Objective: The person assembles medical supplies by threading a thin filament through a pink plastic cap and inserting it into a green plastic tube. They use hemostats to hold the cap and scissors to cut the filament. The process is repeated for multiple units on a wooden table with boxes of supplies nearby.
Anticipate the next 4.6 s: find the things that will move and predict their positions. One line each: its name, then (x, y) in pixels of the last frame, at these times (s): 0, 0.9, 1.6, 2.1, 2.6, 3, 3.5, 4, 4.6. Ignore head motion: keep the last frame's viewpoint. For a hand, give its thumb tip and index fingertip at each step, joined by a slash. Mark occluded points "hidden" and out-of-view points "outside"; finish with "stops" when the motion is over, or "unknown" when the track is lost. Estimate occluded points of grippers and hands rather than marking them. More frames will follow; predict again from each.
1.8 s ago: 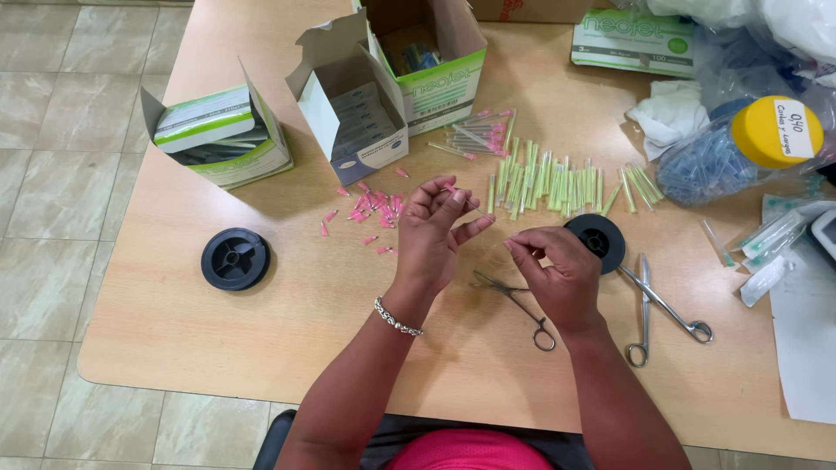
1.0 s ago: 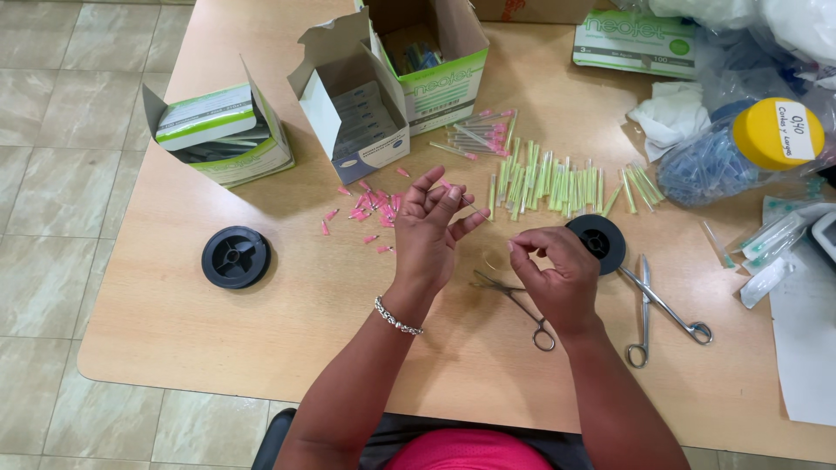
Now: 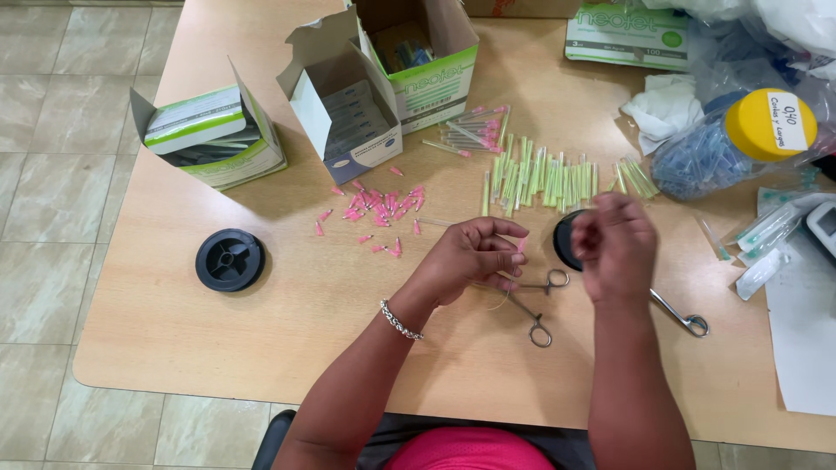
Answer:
pink plastic needle hub: (520, 245) (516, 241) (517, 240) (514, 239) (514, 240) (485, 205) (452, 192) (461, 200) (462, 195)
thin metal needle: hidden hidden hidden hidden hidden hidden (468, 206) (492, 209) (493, 195)
thin translucent filament: (502, 299) (509, 300) (505, 292) (540, 220) (554, 218) (522, 206) (480, 190) (436, 173) (431, 173)
left hand: (521, 261)/(522, 236) (515, 254)/(515, 233) (517, 254)/(518, 236) (514, 253)/(516, 234) (514, 253)/(515, 234) (481, 215)/(483, 199) (457, 197)/(450, 187) (465, 205)/(453, 196) (465, 203)/(451, 196)
right hand: (605, 197)/(600, 202) (597, 197)/(597, 199) (520, 229)/(526, 225) (568, 200)/(576, 204) (591, 193)/(599, 196) (576, 196)/(590, 189) (536, 325)/(525, 289) (545, 338)/(540, 293) (495, 341)/(508, 313)

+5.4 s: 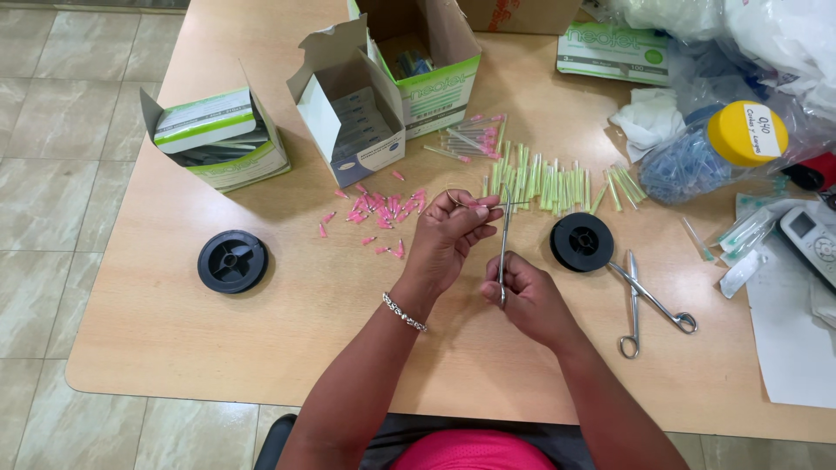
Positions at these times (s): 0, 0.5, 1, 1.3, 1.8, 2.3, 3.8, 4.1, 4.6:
curved steel hemostat: (504, 244) (498, 229) (503, 237) (502, 238) (503, 236) (504, 233) (516, 225) (514, 238) (499, 264)
pink plastic needle hub: (482, 204) (473, 195) (481, 202) (484, 203) (486, 204) (485, 201) (485, 205) (486, 202) (466, 188)
thin metal needle: (511, 204) (504, 189) (510, 198) (511, 199) (515, 201) (512, 198) hidden (505, 198) (536, 208)
left hand: (487, 211)/(473, 202) (474, 198)/(473, 189) (481, 203)/(483, 198) (483, 204)/(485, 201) (487, 207)/(487, 203) (485, 205)/(487, 204) (483, 206)/(486, 208) (485, 204)/(490, 202) (464, 187)/(468, 187)
right hand: (479, 285)/(487, 282) (479, 269)/(487, 266) (482, 286)/(490, 275) (483, 284)/(488, 281) (485, 282)/(488, 281) (484, 279)/(488, 279) (508, 286)/(492, 292) (483, 303)/(488, 269) (515, 304)/(506, 263)

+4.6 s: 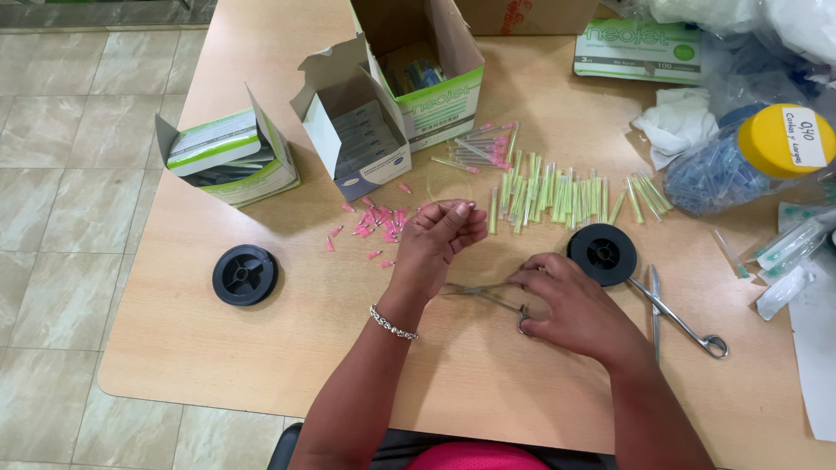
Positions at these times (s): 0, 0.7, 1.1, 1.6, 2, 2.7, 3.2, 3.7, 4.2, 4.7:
curved steel hemostat: (491, 294) (519, 314) (519, 314) (519, 314) (519, 314) (519, 314) (519, 314) (519, 314) (519, 314) (496, 304)
pink plastic needle hub: (468, 206) (519, 249) (362, 207) hidden hidden hidden hidden hidden hidden hidden
thin metal needle: (542, 226) (595, 243) (671, 224) hidden hidden (520, 270) (527, 270) (526, 278) (529, 278) (502, 250)
thin translucent filament: (438, 189) (540, 252) hidden hidden hidden hidden hidden hidden hidden hidden
left hand: (465, 206)/(471, 204) (515, 247)/(515, 249) (361, 208)/(363, 205) (249, 229)/(246, 226) (389, 235)/(382, 205) (505, 271)/(512, 266) (526, 290)/(527, 279) (526, 291)/(526, 280) (530, 292)/(530, 281) (491, 245)/(491, 236)
right hand: (521, 325)/(513, 282) (582, 249)/(578, 250) (681, 229)/(681, 230) (645, 215)/(643, 227) (523, 260)/(529, 256) (525, 269)/(533, 244) (537, 260)/(528, 259) (530, 266)/(533, 275) (537, 259)/(540, 265) (515, 329)/(519, 280)

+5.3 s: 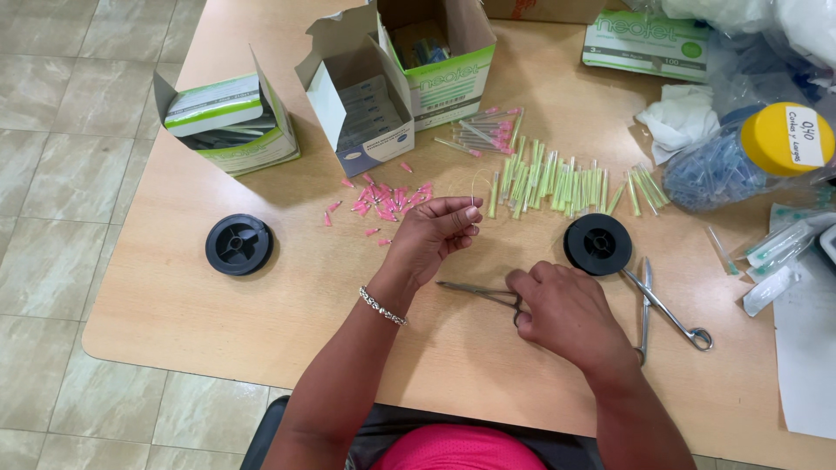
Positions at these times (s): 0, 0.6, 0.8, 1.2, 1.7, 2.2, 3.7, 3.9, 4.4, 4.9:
curved steel hemostat: (486, 292) (506, 247) (502, 245) (496, 243) (486, 243) (488, 242) stops
left hand: (476, 211)/(476, 202) (492, 223)/(490, 212) (500, 235)/(499, 224) (503, 239)/(503, 228) (494, 237)/(496, 223) (494, 235)/(496, 221) (490, 236)/(497, 225) stops
right hand: (525, 317)/(513, 282) (504, 307)/(484, 285) (517, 303)/(484, 287) (544, 300)/(489, 295) (541, 291)/(499, 303) (522, 284)/(503, 304) (541, 275)/(512, 306) (538, 278)/(513, 308) (544, 276)/(503, 309) (530, 281)/(513, 311)

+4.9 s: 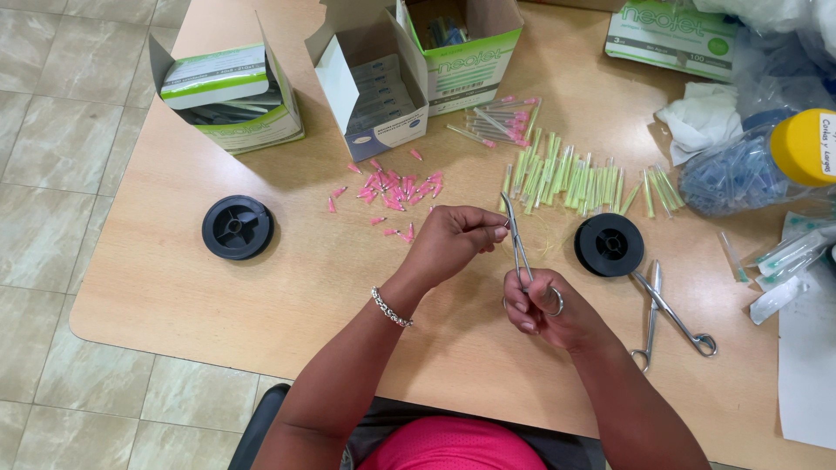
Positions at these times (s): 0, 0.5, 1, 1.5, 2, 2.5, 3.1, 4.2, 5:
curved steel hemostat: (519, 247) (521, 247) (518, 247) (517, 245) (520, 246) (522, 246) (532, 245) (524, 260) (525, 266)
right hand: (542, 279)/(520, 308) (559, 279)/(500, 303) (554, 279)/(504, 303) (545, 277)/(514, 305) (551, 268)/(519, 304) (559, 271)/(522, 306) (563, 272)/(511, 299) (514, 310)/(529, 304) (510, 316)/(531, 315)

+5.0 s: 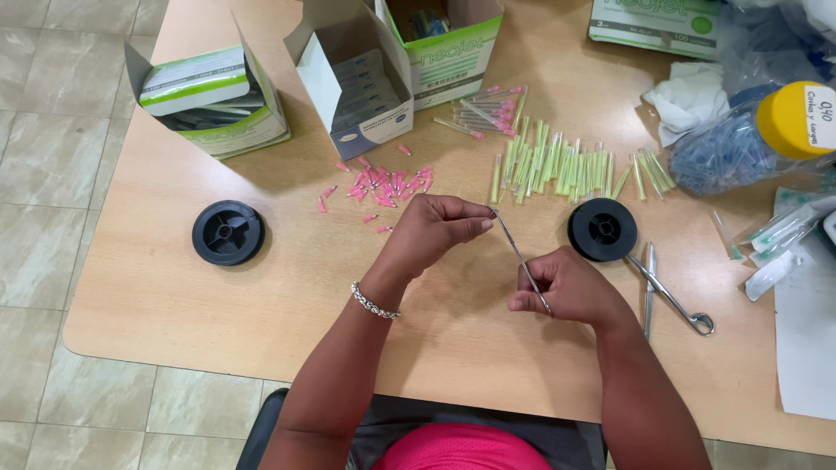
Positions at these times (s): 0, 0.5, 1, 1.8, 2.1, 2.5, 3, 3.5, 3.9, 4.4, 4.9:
curved steel hemostat: (519, 256) (516, 257) (505, 287) (532, 275) stops
thin metal needle: (494, 217) (492, 218) (478, 201) (511, 228) (525, 240) (528, 246) (532, 247) (515, 215) (502, 206) (485, 195) (520, 265)
thin translucent filament: hidden hidden (482, 175) (510, 214) (522, 231) (536, 251) (525, 240) (514, 229) (519, 235) (525, 242) (531, 249)
left hand: (493, 225)/(495, 208) (494, 224)/(494, 208) (476, 206)/(476, 191) (503, 232)/(504, 219) (519, 258)/(521, 245) (521, 263)/(523, 250) (522, 262)/(530, 245) (512, 231)/(516, 202) (520, 270)/(535, 251) (487, 219)/(496, 184) (513, 272)/(531, 251)
right hand: (507, 307)/(528, 305) (500, 300)/(518, 300) (523, 342)/(522, 262) (531, 260)/(526, 258) (532, 236)/(528, 234) (545, 233)/(539, 239) (533, 232)/(535, 228) (522, 249)/(521, 243) (543, 239)/(538, 229) (529, 250)/(511, 241) (541, 237)/(535, 226)

